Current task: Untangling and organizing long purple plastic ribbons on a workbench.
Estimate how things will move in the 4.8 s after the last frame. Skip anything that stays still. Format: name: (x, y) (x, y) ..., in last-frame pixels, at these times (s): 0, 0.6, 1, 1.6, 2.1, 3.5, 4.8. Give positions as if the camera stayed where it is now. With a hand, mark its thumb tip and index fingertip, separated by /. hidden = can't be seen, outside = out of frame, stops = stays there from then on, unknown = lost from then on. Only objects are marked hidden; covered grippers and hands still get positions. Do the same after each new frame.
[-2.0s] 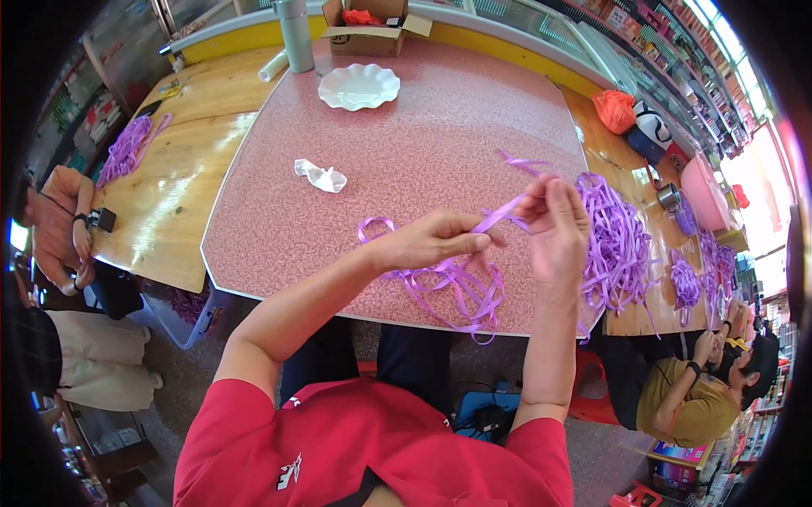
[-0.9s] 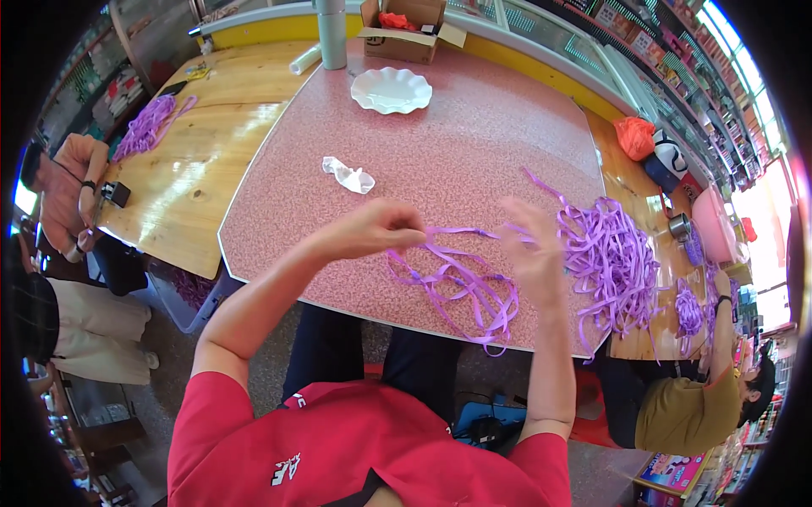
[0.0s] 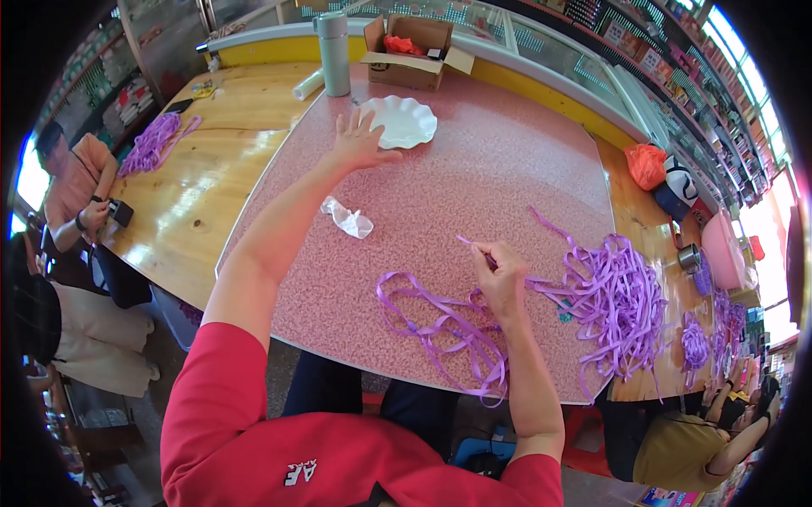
purple ribbon strand with end clasps: (492, 257) (475, 262) (460, 273) (437, 298) (417, 309) (431, 309) (438, 316)
left hand: (394, 154)/(383, 131) (443, 256)/(456, 233) (441, 273)/(444, 263) (430, 304)/(429, 294) (406, 324)/(406, 303) (406, 306)/(413, 305) (422, 296)/(431, 300)
right hand: (477, 248)/(480, 246) (467, 259)/(471, 256) (460, 275)/(462, 270) (438, 304)/(436, 289) (431, 313)/(430, 308) (442, 317)/(444, 312) (441, 315)/(446, 312)

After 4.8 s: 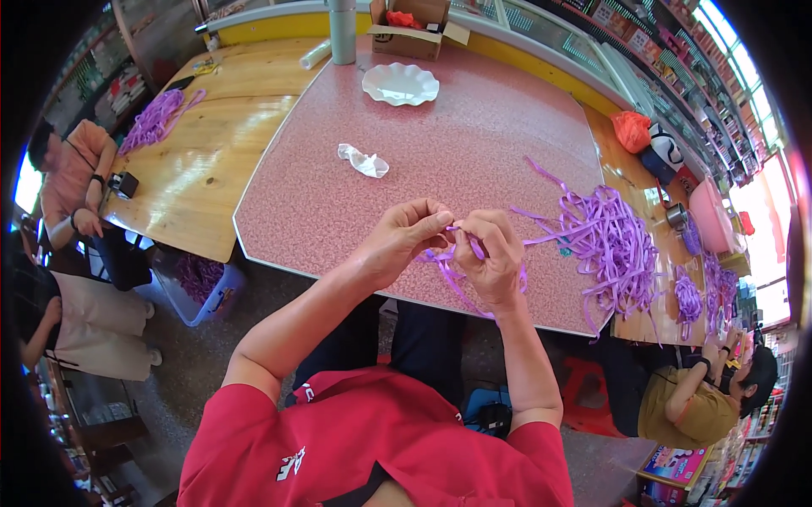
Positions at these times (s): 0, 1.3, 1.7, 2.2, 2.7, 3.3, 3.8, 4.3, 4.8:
purple ribbon strand with end clasps: (457, 231) (456, 222) (461, 226) (461, 229) (458, 229) (455, 230) (457, 228) (444, 221) (442, 223)
left hand: (442, 214)/(448, 219) (445, 221)/(449, 212) (450, 229)/(445, 221) (447, 225)/(444, 220) (444, 229)/(447, 216) (438, 230)/(439, 220) (445, 228)/(449, 211) (437, 219)/(429, 218) (435, 203)/(437, 240)
right hand: (459, 230)/(465, 224) (465, 218)/(459, 218) (465, 231)/(461, 225) (460, 235)/(461, 225) (458, 236)/(459, 225) (457, 236)/(457, 226) (462, 233)/(463, 224) (449, 222)/(446, 209) (453, 226)/(453, 218)

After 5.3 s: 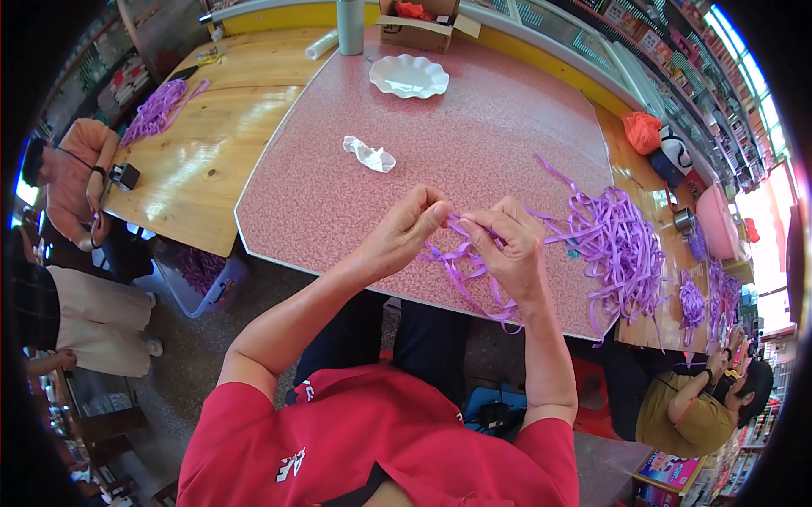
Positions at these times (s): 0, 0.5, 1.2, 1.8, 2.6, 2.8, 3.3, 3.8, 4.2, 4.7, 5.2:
purple ribbon strand with end clasps: (455, 223) (472, 214) (464, 214) (464, 209) (455, 211) (458, 209) stops
left hand: (446, 204)/(446, 220) (457, 208)/(461, 219) (455, 224)/(451, 217) (456, 219)/(454, 215) (450, 212)/(449, 208) (453, 212)/(451, 211) (455, 216)/(456, 202) (454, 221)/(461, 217) (456, 217)/(450, 206) (450, 216)/(448, 206) (450, 215)/(454, 205)
right hand: (465, 226)/(467, 216) (484, 222)/(481, 205) (468, 219)/(464, 220) (471, 211)/(467, 213) (463, 222)/(462, 211) (467, 217)/(469, 207) (476, 211)/(468, 217) (474, 211)/(471, 219) (471, 212)/(466, 214) stops

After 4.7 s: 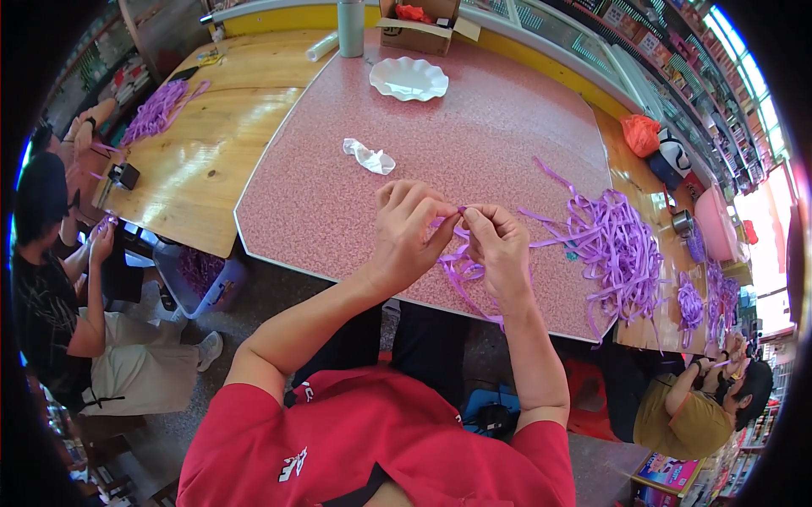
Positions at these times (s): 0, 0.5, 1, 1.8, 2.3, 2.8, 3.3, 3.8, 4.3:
purple ribbon strand with end clasps: (461, 212) (461, 216) (463, 217) (459, 211) (461, 213) (464, 216) (467, 224) (465, 230) (473, 236)
left hand: (449, 218)/(447, 209) (449, 217)/(454, 207) (452, 221)/(457, 215) (447, 220)/(442, 212) (454, 212)/(454, 213) (454, 216)/(452, 212) (463, 223)/(458, 221) (459, 226)/(455, 228) (463, 242)/(466, 224)
right hand: (470, 213)/(465, 214) (473, 211)/(466, 214) (471, 211)/(469, 220) (464, 210)/(461, 211) (468, 215)/(465, 214) (471, 221)/(472, 212) (470, 229)/(472, 215) (473, 236)/(475, 227) (478, 239)/(479, 232)

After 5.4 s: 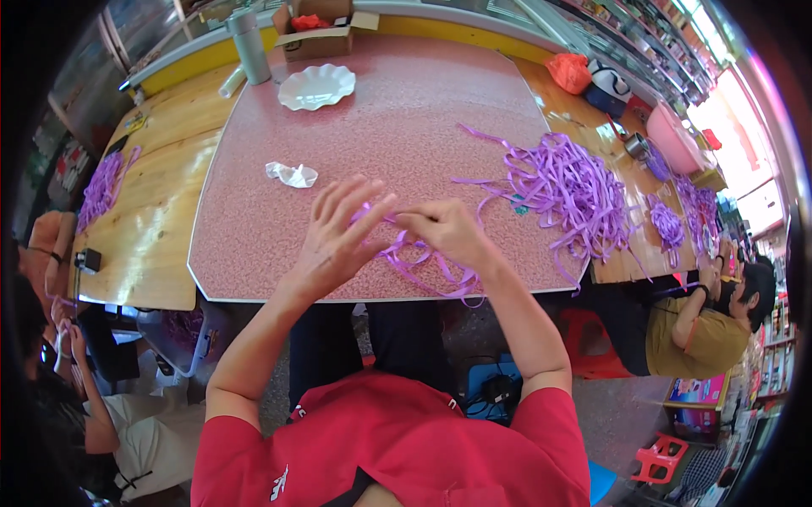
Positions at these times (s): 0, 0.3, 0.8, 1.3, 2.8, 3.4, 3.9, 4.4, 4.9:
purple ribbon strand with end clasps: (391, 219) (375, 229) (347, 249) (348, 205) (331, 223) (397, 195) (407, 221) (389, 214) (399, 218)
left hand: (373, 235)/(375, 190) (368, 244)/(381, 213) (330, 251)/(333, 240) (201, 212)/(208, 220) (406, 216)/(442, 204) (246, 192)/(262, 176) (347, 200)/(364, 180) (390, 231)/(392, 211) (384, 223)/(391, 213)
right hand: (402, 218)/(395, 218) (363, 235)/(363, 243) (370, 254)/(364, 258) (510, 212)/(507, 222) (417, 242)/(424, 224) (604, 215)/(595, 202) (508, 201)/(509, 182) (389, 219)/(386, 205) (406, 220)/(399, 194)

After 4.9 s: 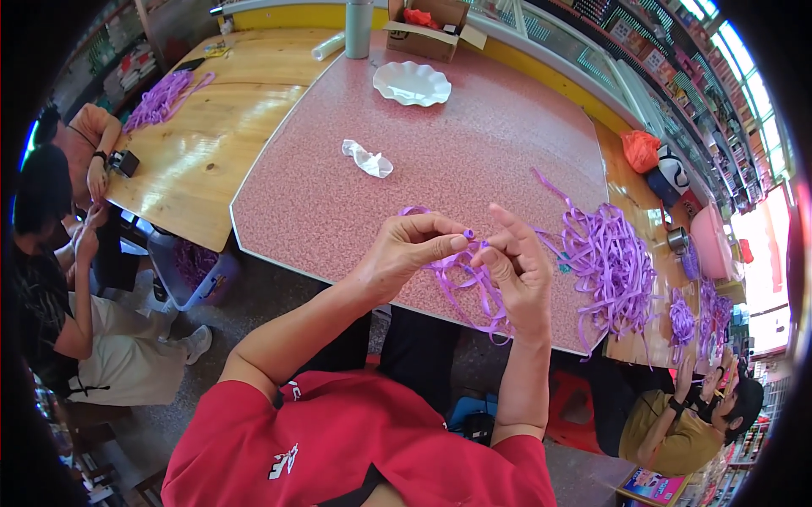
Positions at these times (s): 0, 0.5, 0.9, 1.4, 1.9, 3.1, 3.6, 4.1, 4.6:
purple ribbon strand with end clasps: (475, 243) (474, 244) (479, 248) (480, 256) (471, 255) (475, 259) (472, 269) (465, 259) (465, 277)
left hand: (459, 242)/(467, 236) (463, 251)/(469, 240) (472, 255)/(477, 245) (470, 263)/(476, 252) (461, 260)/(466, 250) (464, 265)/(472, 255) (462, 275)/(468, 265) (457, 267)/(457, 255) (460, 283)/(458, 274)
right hand: (482, 248)/(484, 222) (486, 249)/(480, 232) (490, 248)/(489, 239) (484, 261)/(489, 255) (476, 261)/(477, 249) (478, 267)/(487, 259) (480, 277)/(481, 271) (466, 266)/(471, 251) (469, 282)/(473, 275)

